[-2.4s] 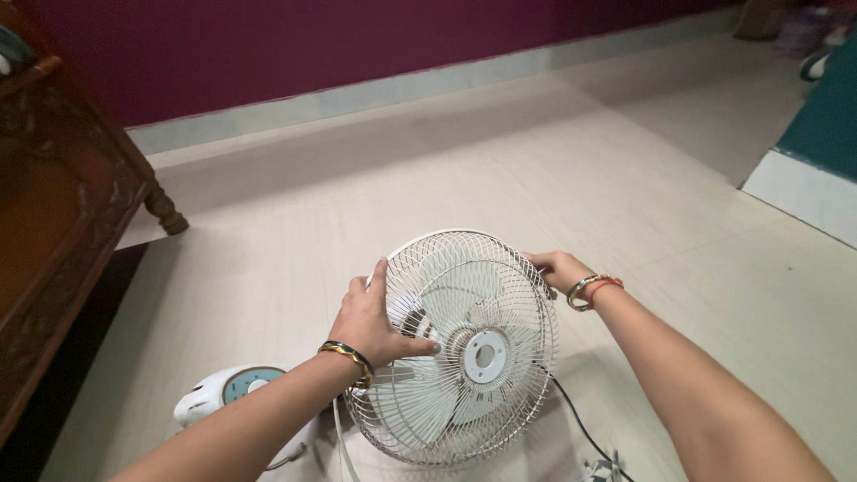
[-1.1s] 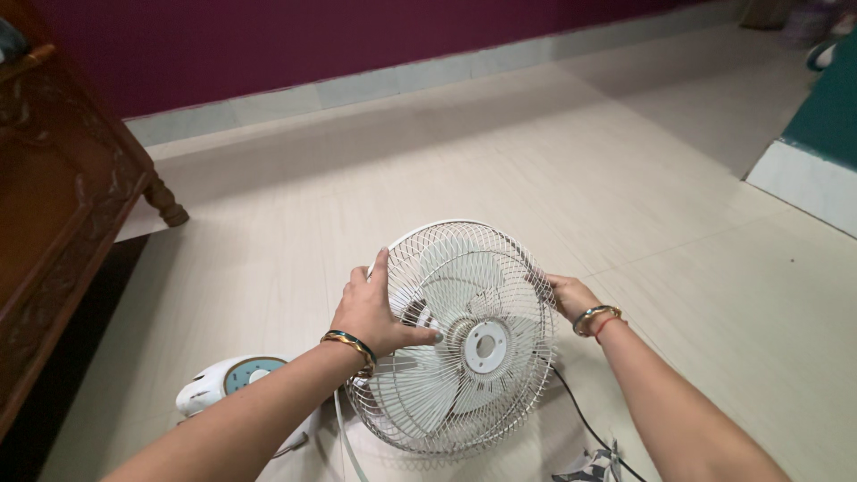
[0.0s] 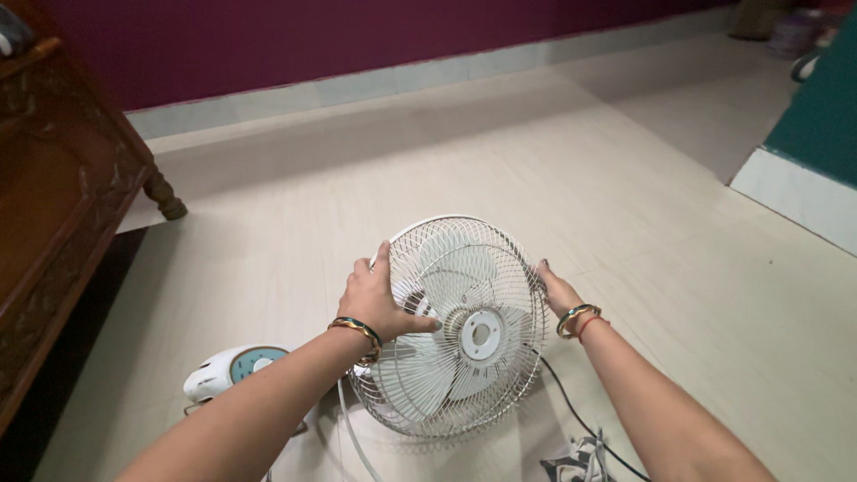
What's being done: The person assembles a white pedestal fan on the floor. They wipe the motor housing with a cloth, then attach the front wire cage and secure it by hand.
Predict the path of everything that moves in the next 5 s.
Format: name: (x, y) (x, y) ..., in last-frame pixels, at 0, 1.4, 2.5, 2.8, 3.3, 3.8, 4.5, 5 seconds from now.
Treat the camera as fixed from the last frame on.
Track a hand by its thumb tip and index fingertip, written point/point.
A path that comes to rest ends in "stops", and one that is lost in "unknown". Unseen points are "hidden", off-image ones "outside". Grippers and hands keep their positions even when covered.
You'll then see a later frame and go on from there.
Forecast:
left hand: (435, 332)/(381, 243) (433, 326)/(376, 239) (428, 312)/(374, 236) (429, 310)/(376, 237) (427, 309)/(376, 238) (427, 317)/(381, 232) stops
right hand: (544, 263)/(525, 273) (471, 357)/(478, 338) (444, 375)/(484, 341) (441, 374)/(482, 339) (440, 373)/(484, 336) (438, 375)/(484, 342) (442, 372)/(485, 322) (510, 222)/(514, 195)

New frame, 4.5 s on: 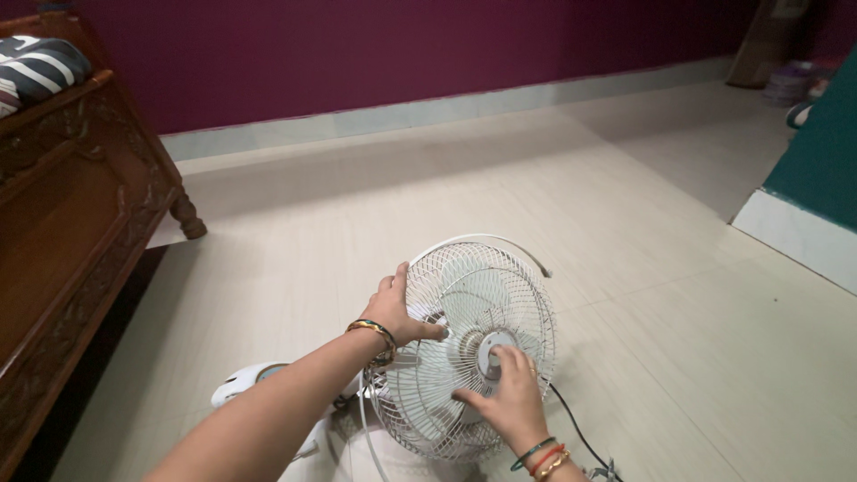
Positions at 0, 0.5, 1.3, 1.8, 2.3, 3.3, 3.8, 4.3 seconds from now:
left hand: (442, 339)/(400, 261) (439, 344)/(400, 266) (442, 343)/(398, 266) (441, 344)/(397, 266) (441, 345)/(396, 266) (433, 336)/(385, 275) stops
right hand: (455, 395)/(496, 348) (520, 255)/(524, 230) (532, 290)/(520, 279) (536, 290)/(523, 285) (537, 300)/(527, 297) (532, 305)/(537, 291) (495, 343)/(506, 319) (501, 328)/(500, 285)

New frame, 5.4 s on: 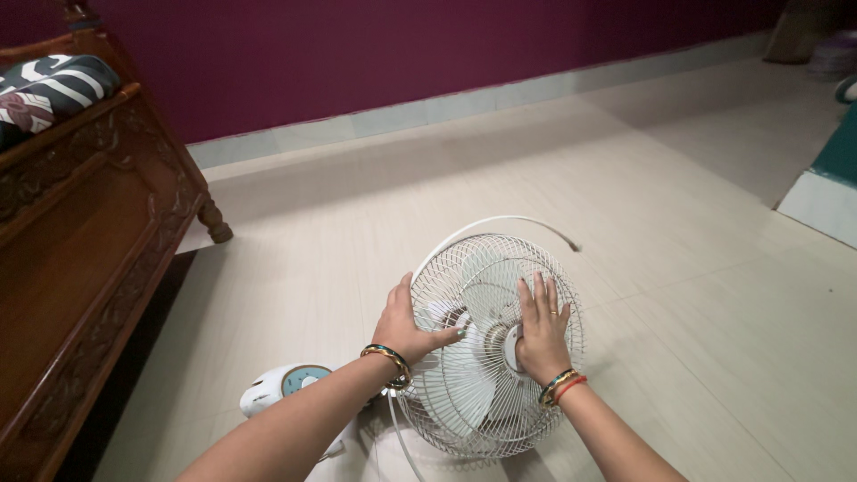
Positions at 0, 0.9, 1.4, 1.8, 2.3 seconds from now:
left hand: (458, 337)/(405, 273) (452, 338)/(423, 267) stops
right hand: (529, 327)/(521, 281) (519, 341)/(518, 280) (469, 436)/(480, 416) (488, 376)/(524, 339) (466, 392)/(516, 353)

